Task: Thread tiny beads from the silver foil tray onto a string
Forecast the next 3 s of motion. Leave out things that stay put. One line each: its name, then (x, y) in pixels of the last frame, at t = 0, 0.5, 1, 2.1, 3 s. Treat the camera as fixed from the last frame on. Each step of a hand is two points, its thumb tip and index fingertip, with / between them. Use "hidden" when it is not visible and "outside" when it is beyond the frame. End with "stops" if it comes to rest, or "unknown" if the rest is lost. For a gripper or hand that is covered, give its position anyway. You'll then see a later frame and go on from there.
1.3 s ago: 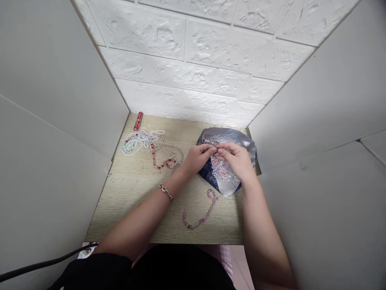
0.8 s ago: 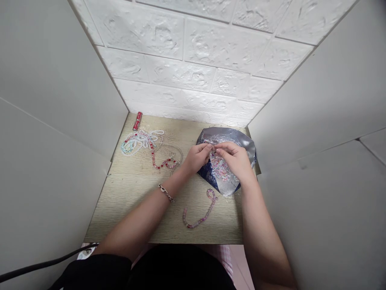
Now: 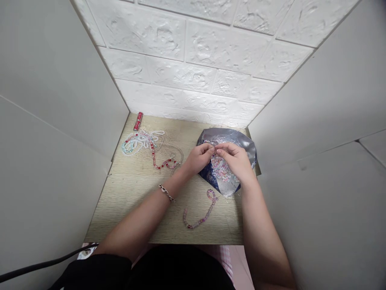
pink and purple beaded string: (204, 219) (204, 219) (204, 219) (204, 219) (216, 213)
left hand: (216, 148)/(213, 155) (217, 150)/(214, 155) (219, 151)/(214, 155) (218, 155)/(217, 158) (213, 162)/(215, 167)
right hand: (217, 151)/(215, 148) (219, 149)/(217, 147) (217, 151)/(216, 149) (230, 138)/(227, 141) unknown

